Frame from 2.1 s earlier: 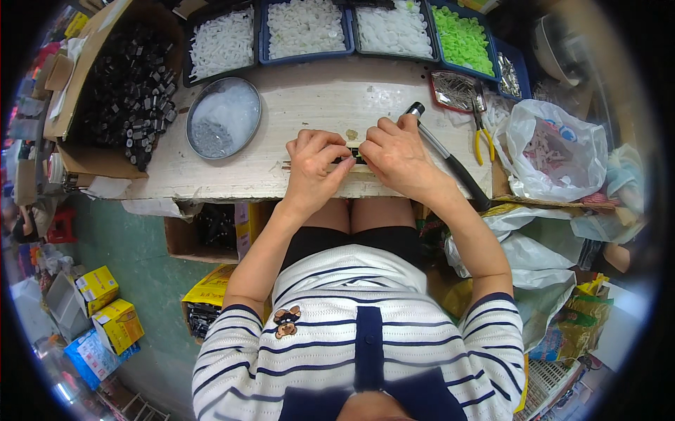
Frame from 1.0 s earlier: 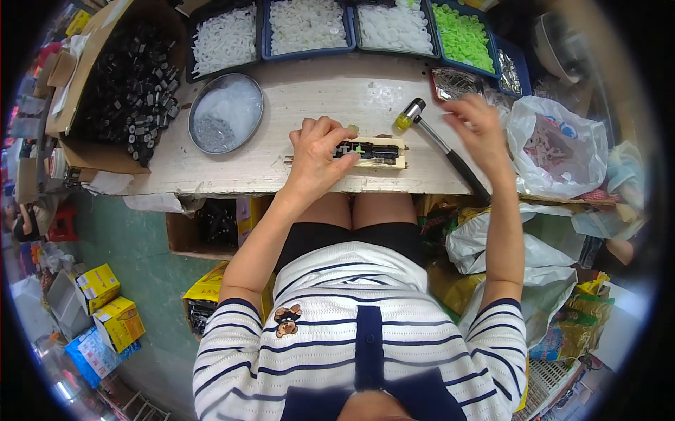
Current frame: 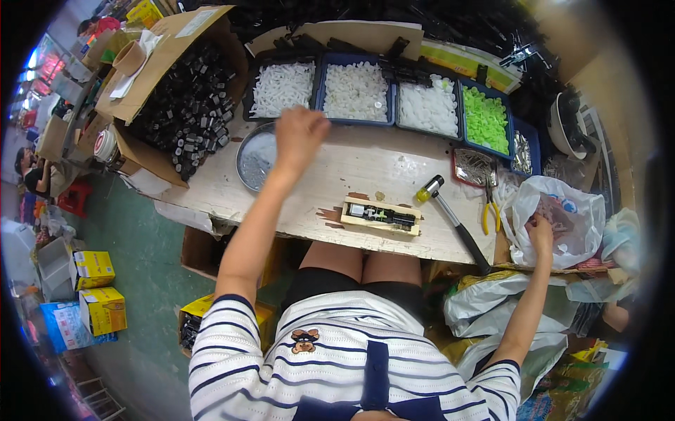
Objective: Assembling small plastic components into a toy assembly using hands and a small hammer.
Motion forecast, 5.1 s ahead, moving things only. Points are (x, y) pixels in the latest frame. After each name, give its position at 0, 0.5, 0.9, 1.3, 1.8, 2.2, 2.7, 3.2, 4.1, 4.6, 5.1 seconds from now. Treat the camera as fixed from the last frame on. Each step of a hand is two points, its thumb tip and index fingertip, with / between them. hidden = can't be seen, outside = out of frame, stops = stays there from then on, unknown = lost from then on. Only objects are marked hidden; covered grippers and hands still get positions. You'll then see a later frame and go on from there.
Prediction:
long pale plastic lever: hidden hidden hidden hidden hidden hidden (544, 209) (442, 203) (394, 207) (394, 216) (406, 218)
small white plastic peg: hidden hidden (278, 69) (251, 94) (259, 172) (257, 178) hidden hidden (368, 204) (382, 214) hidden
left hand: (328, 128)/(323, 120) (291, 89)/(288, 85) (274, 74)/(274, 67) (241, 92)/(241, 83) (251, 176)/(249, 168) (256, 182)/(255, 177) (267, 177)/(267, 172) (267, 175)/(267, 169) (364, 209)/(366, 199) (376, 218)/(381, 210) (377, 219)/(378, 203)
right hand: (528, 224)/(532, 218) (532, 227)/(533, 223) (527, 229)/(527, 225) (528, 244)/(532, 232) (546, 230)/(551, 220) (544, 223)/(549, 216) (546, 217)/(550, 209) (456, 211)/(452, 196) (405, 214)/(398, 201) (401, 223)/(396, 212) (418, 222)/(414, 219)

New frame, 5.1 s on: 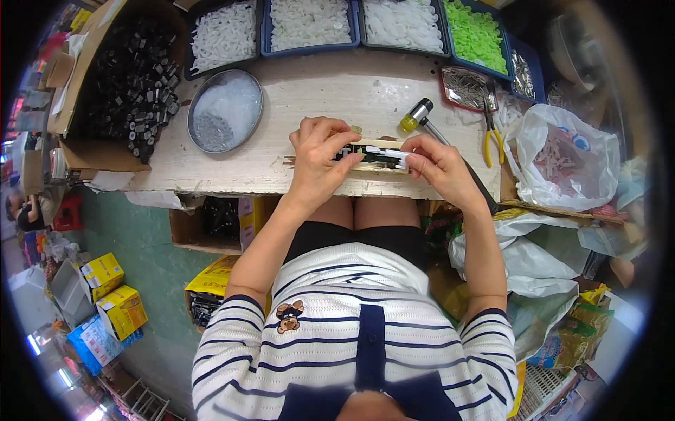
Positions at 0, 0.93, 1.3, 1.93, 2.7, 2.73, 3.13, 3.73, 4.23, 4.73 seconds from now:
small hammer with yellow tip: (448, 144) (448, 144) (448, 144) (448, 144) (448, 144) (448, 144) (448, 144) (448, 144) (448, 144) (451, 166)
black toy body with inner mechanism: (369, 158) (371, 154) (367, 158) (368, 159) (366, 159) (366, 158) (370, 161) (345, 156) (364, 157) (372, 157)
black plastic toy cover half: hidden hidden hidden outside outside outside outside (342, 152) (358, 152) (364, 152)
black plastic toy shell half: hidden hidden outside outside (383, 14) stops
left hand: (358, 159)/(357, 139) (357, 158)/(358, 154) (353, 164)/(353, 160) (353, 165)/(354, 160) (354, 166)/(353, 162) (354, 166)/(353, 162) (354, 167)/(353, 160) (330, 165)/(322, 137) (331, 161)/(339, 138) (325, 163)/(364, 153)
right hand: (409, 157)/(404, 154) (396, 152)/(405, 149) (390, 155)/(398, 152) (399, 8)/(394, 2) outside outside outside (356, 164)/(359, 142) (398, 150)/(404, 127) (439, 161)/(439, 147)

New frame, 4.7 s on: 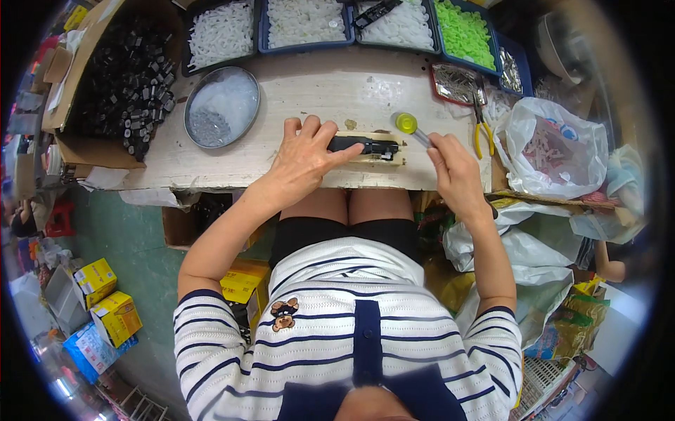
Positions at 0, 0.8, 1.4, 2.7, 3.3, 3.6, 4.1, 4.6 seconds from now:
small hammer with yellow tip: (443, 156) (437, 182) (413, 152) (451, 151) (450, 157) stops
yellow-handled pliers: (481, 126) (481, 126) (481, 126) (481, 126) (471, 144) (400, 183) (393, 184) (433, 151)
black toy body with inner mechanism: (366, 149) (368, 150) (361, 148) (370, 146) (335, 171) (338, 166) (338, 170) (268, 224)
black plastic toy cover half: (359, 144) (361, 144) (354, 143) (373, 142) (336, 171) (338, 166) (338, 170) (267, 225)
left hand: (321, 157)/(358, 146) (323, 150)/(358, 137) (325, 153)/(343, 110) (360, 153)/(375, 129) (344, 145)/(349, 128) (351, 167)/(354, 148) (351, 165)/(357, 163) (278, 199)/(288, 193)
right hand: (431, 152)/(430, 139) (411, 166)/(419, 165) (387, 147)/(386, 140) (442, 133)/(448, 121) (459, 144)/(466, 145) (395, 196)/(402, 184) (388, 196)/(400, 189) (420, 160)/(428, 154)

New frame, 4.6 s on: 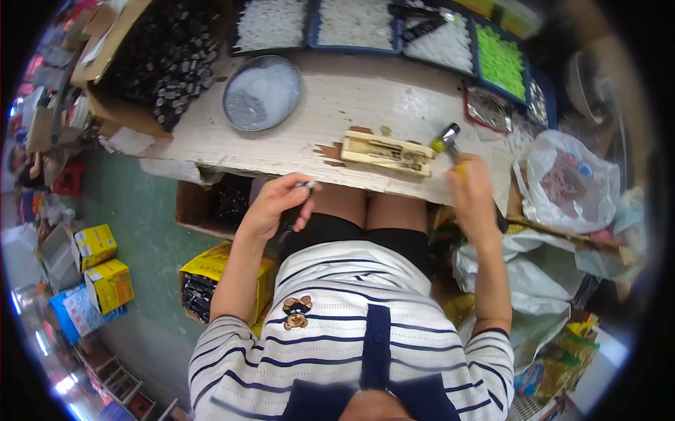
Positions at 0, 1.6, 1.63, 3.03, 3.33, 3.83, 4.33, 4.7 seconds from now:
yellow-handled pliers: (461, 171) (381, 193) (380, 193) (384, 193) (382, 193) (385, 198) (389, 189) (392, 187)
black toy body with inner mechanism: (292, 214) (319, 199) (319, 200) (320, 186) (321, 189) (323, 188) (335, 172) (325, 195)
black plastic toy cover half: (292, 214) (319, 199) (319, 200) (320, 186) (321, 189) (323, 188) (335, 172) (325, 195)
left hand: (307, 190)/(316, 187) (333, 206)/(329, 191) (332, 206)/(329, 191) (341, 190)/(343, 173) (343, 192)/(342, 171) (344, 190)/(341, 172) (350, 173)/(345, 155) (346, 175)/(353, 167)
right hand: (448, 176)/(456, 172) (401, 206)/(393, 189) (401, 205)/(394, 189) (384, 213)/(392, 199) (382, 214)/(391, 201) (379, 214)/(392, 206) (384, 206)/(397, 201) (388, 205)/(398, 193)

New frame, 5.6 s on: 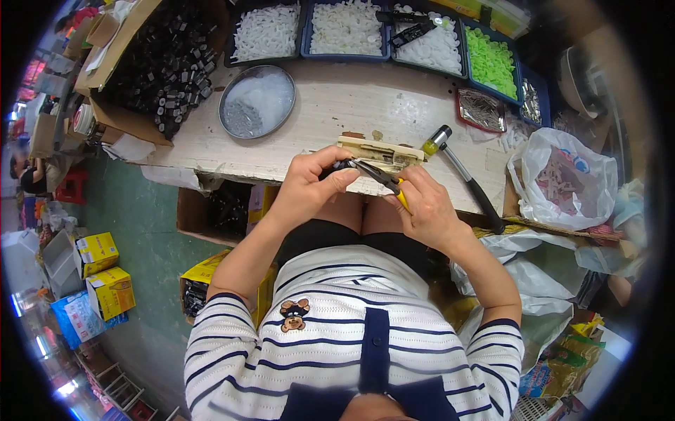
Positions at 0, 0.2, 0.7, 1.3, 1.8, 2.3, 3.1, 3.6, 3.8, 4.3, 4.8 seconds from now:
yellow-handled pliers: (392, 185) (394, 190) (393, 192) (428, 173) (502, 152) stops
black toy body with inner mechanism: (332, 171) (325, 201) (335, 186) (309, 199) hidden hidden hidden hidden hidden hidden hidden
black plastic toy cover half: (332, 171) (325, 201) (335, 186) (309, 199) hidden hidden hidden hidden hidden hidden hidden
black plastic toy shell half: (412, 33) (412, 33) (412, 33) (412, 33) (412, 33) (412, 33) (388, 137) (365, 154) (378, 153) (378, 152) (390, 152)
small silver and black block: hidden hidden hidden hidden hidden hidden (226, 112) (341, 138) (353, 145) (354, 150) (349, 152)
left hand: (349, 171)/(350, 156) (347, 177)/(356, 180) (351, 197)/(354, 188) (318, 204)/(313, 189) (228, 167)/(221, 167) (215, 93)/(209, 85) (225, 121)/(229, 107) (340, 141)/(341, 136) (355, 147)/(353, 140) (352, 150)/(351, 144) (361, 43)/(352, 35)
right hand: (389, 200)/(401, 193) (392, 204)/(405, 196) (394, 208)/(406, 196) (422, 189)/(432, 179) (493, 158)/(500, 165) (460, 93)/(455, 81) (414, 143)/(400, 134) (367, 168)/(361, 146) (385, 150)/(377, 143) (384, 148)/(377, 144) (483, 112)/(483, 107)

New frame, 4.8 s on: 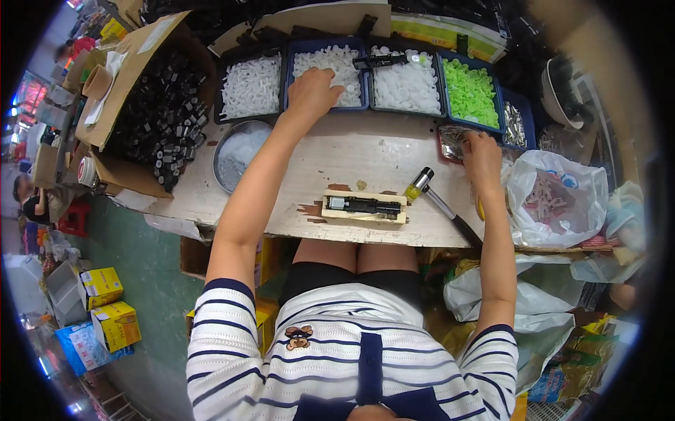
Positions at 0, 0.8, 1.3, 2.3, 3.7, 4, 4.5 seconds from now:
small white plastic gear: hidden (327, 69) (364, 203) (353, 204) (346, 207) stops
thin metal pin: hidden hidden (376, 199) (356, 202) hidden hidden hidden
left hand: (342, 90)/(333, 83) (328, 69)/(330, 69) (364, 209)/(369, 194) (350, 211)/(353, 196) (398, 133)/(389, 122) (412, 91)/(404, 85) (406, 80)/(404, 72)
right hand: (467, 144)/(467, 139) (468, 141)/(467, 135) (387, 195)/(382, 190) (361, 207)/(361, 200) (460, 154)/(460, 147) (454, 155)/(456, 148) (463, 149)/(458, 143)

